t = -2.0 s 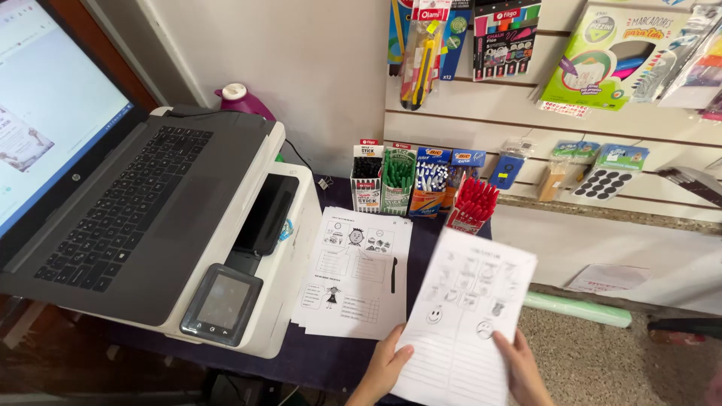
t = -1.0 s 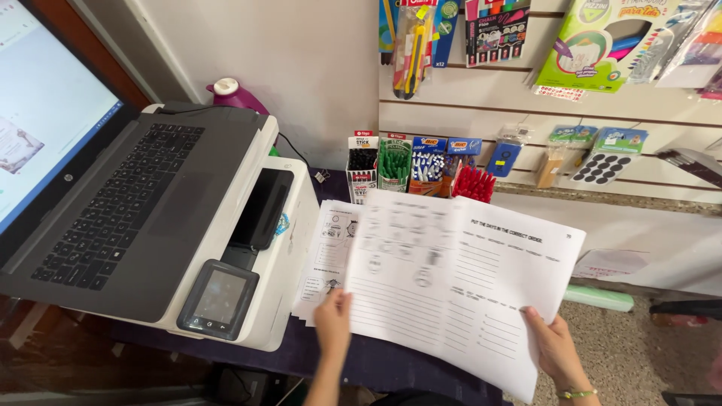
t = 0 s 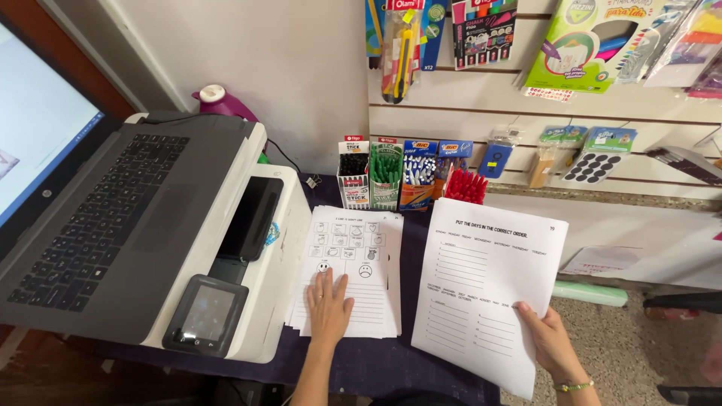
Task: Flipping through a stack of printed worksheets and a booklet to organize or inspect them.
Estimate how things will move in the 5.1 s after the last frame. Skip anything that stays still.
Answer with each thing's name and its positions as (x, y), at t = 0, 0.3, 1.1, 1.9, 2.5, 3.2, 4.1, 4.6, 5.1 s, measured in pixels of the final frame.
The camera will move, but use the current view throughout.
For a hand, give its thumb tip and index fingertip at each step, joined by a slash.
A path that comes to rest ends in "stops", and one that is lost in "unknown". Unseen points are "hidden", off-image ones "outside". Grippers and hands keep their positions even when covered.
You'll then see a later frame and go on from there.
stack of printed worksheets: (489, 293) (475, 280) (457, 264) (437, 272) (478, 256) (487, 247) (541, 237) (532, 240) (530, 229)
days in order worksheet: (489, 293) (475, 280) (457, 264) (437, 272) (478, 256) (487, 248) (541, 237) (532, 240) (530, 229)
lunchtime food worksheet: hidden hidden hidden hidden hidden (393, 237) (353, 266) stops
left hand: (350, 297)/(345, 275) (419, 295)/(408, 265) (410, 277)/(414, 259) (480, 262)/(480, 271) (409, 257)/(417, 246) (398, 258)/(394, 249) (320, 259)/(315, 244) (314, 263)/(316, 257) (390, 267)/(379, 254)
right hand: (520, 307)/(511, 297) (506, 295)/(497, 288) (497, 275)/(500, 259) (471, 288)/(487, 298) (504, 286)/(498, 263) (511, 282)/(507, 263) (552, 281)/(556, 259) (546, 280)/(547, 257) (538, 275)/(540, 264)

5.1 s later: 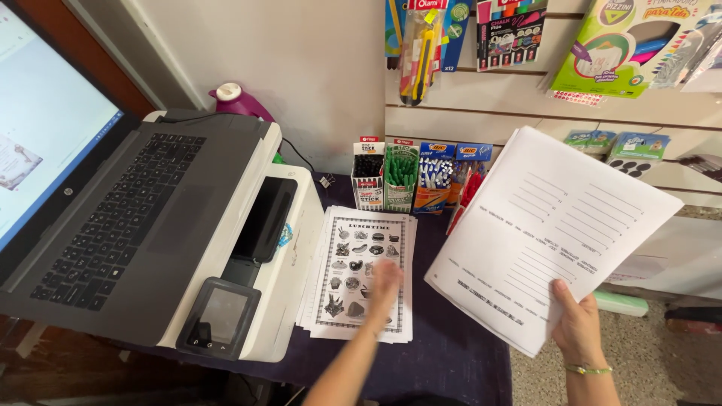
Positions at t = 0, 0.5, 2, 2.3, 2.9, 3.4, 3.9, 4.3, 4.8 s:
stack of printed worksheets: (549, 237) (537, 226) (481, 251) (478, 247) (486, 257) (492, 262) (506, 266) (492, 262) (491, 262)
days in order worksheet: (549, 237) (538, 227) (484, 252) (482, 248) (491, 260) (496, 265) (426, 257) (359, 272) (365, 274)
It's a Book worksheet: hidden hidden hidden hidden hidden hidden (510, 266) (492, 262) (491, 262)
left hand: (403, 269)/(392, 256) (447, 277)/(442, 260) (426, 262)/(421, 247) (426, 262)/(421, 248) (433, 266)/(437, 254) (431, 274)/(427, 262) (368, 266)/(373, 265) (314, 285)/(317, 276) (347, 275)/(345, 263)
right hand: (557, 285)/(559, 273) (541, 282)/(552, 255) (513, 271)/(511, 261) (511, 271)/(509, 267) (515, 286)/(518, 267) (520, 287)/(520, 272) (521, 280)/(515, 267) (528, 280)/(522, 269) (528, 280)/(523, 267)

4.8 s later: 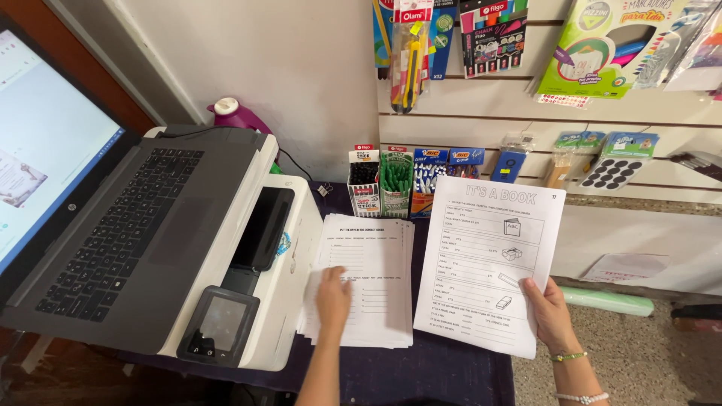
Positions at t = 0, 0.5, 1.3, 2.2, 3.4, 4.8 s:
stack of printed worksheets: (489, 264) (501, 265) (507, 265) (522, 276) (522, 262) (536, 272)
months wordsearch worksheet: hidden hidden (425, 254) (437, 303) (473, 282) (361, 280)
It's a Book worksheet: (489, 264) (501, 265) (507, 265) (522, 276) (527, 250) (536, 272)
left hand: (347, 282)/(345, 270) (435, 275)/(442, 274) (421, 275)/(426, 267) (478, 269)/(473, 268) (419, 250)/(400, 228) (396, 295)/(377, 268)
right hand: (526, 281)/(520, 268) (537, 289)/(531, 270) (533, 288)/(529, 275) (552, 295)/(544, 284) (519, 294)/(511, 282) (566, 293)/(562, 275)

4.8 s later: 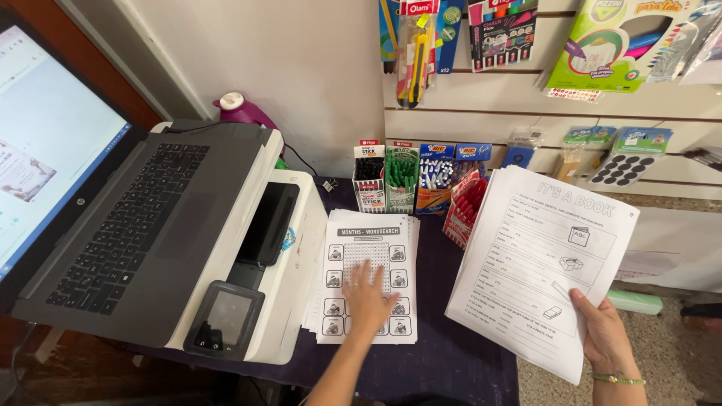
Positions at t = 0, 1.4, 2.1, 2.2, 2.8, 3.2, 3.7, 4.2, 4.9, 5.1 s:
stack of printed worksheets: (543, 271) (513, 276) (510, 273) (510, 273) (505, 272) (502, 271) (529, 268) (520, 264) (507, 263) (509, 264)
It's a Book worksheet: (543, 271) (516, 277) (508, 274) (508, 274) (501, 273) (497, 272) (424, 257) (363, 275) stops
How Many Can You See (2) worksheet: hidden hidden hidden hidden hidden hidden (529, 268) (520, 264) (507, 263) (509, 264)
left hand: (401, 293)/(382, 265) (444, 287)/(444, 274) (451, 288)/(449, 270) (450, 288)/(450, 269) (441, 283)/(436, 278) (438, 283)/(434, 277) (384, 276)/(382, 283) (333, 289)/(327, 288) (430, 267)/(434, 258) (435, 269)/(436, 281)
right hand: (574, 293)/(570, 275) (547, 293)/(541, 283) (548, 294)/(546, 275) (549, 293)/(547, 274) (549, 295)/(549, 271) (547, 292)/(544, 270) (561, 289)/(557, 270) (561, 285)/(559, 264) (551, 282)/(549, 263) (553, 285)/(550, 262)

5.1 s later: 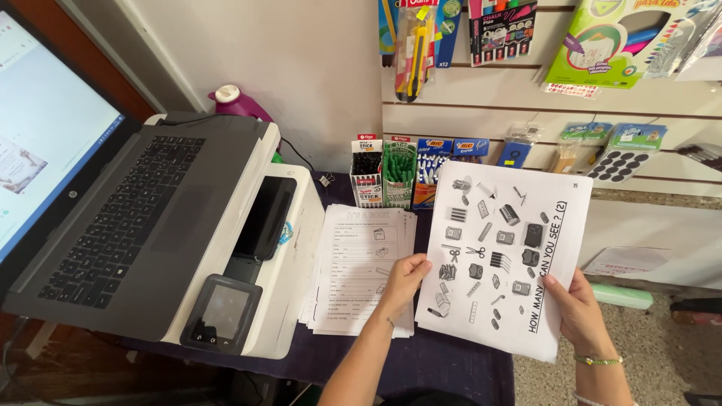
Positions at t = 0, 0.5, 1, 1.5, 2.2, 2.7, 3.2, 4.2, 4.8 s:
stack of printed worksheets: (504, 258) (515, 254) (561, 246) (579, 244) (583, 248) (573, 245) (551, 248) (514, 254) (523, 254)
worksheet with boxed stationery drawings: hidden (429, 242) (426, 245) (367, 260) (365, 271) (360, 270) stops
How Many Can You See (2) worksheet: (504, 258) (516, 253) (562, 246) (579, 248) (578, 247) (563, 246) (545, 250) (517, 256) (472, 243)
left hand: (432, 263)/(432, 275) (439, 270)/(428, 257) (390, 250)/(393, 243) (404, 239)/(406, 235) (416, 307)/(425, 281) (382, 345)/(414, 316) (415, 321)/(426, 292) (445, 264)/(438, 251) (413, 256)/(414, 255)
right hand: (547, 279)/(544, 257) (551, 281)/(546, 262) (587, 280)/(588, 262) (606, 281)/(611, 264) (611, 283)/(615, 264) (599, 279)/(602, 259) (577, 282)/(579, 263) (552, 277)/(551, 263) (555, 276)/(551, 262)

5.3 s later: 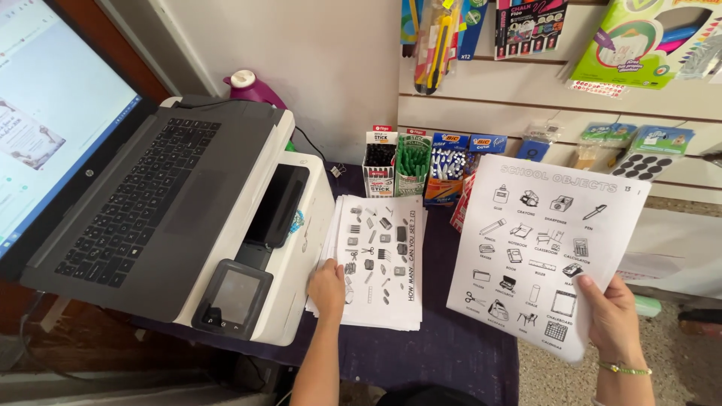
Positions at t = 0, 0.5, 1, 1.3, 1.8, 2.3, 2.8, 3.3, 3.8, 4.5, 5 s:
stack of printed worksheets: (546, 255) (539, 257) (527, 256) (527, 256) (532, 252) (552, 249) (593, 246) (611, 248) (607, 249) (596, 249) (565, 250)
How Many Can You See (1) worksheet: hidden hidden hidden hidden (444, 234) (449, 239) (433, 251) (373, 269) stops
left hand: (338, 267)/(335, 269) (336, 268)/(337, 270) (450, 254)/(461, 244) (457, 262)/(463, 251) (446, 259)/(449, 253) (429, 246)/(426, 239) (394, 227)/(399, 219) (423, 270)/(426, 267) (414, 268)/(434, 265) (376, 329)/(419, 309) (443, 278)/(446, 258)
right hand: (583, 279)/(584, 265) (578, 280)/(577, 266) (566, 280)/(561, 265) (573, 281)/(572, 261) (568, 281)/(566, 262) (583, 279)/(582, 262) (617, 285)/(619, 269) (640, 292)/(649, 268) (632, 290)/(642, 267) (623, 287)/(628, 265) (593, 284)/(594, 263)

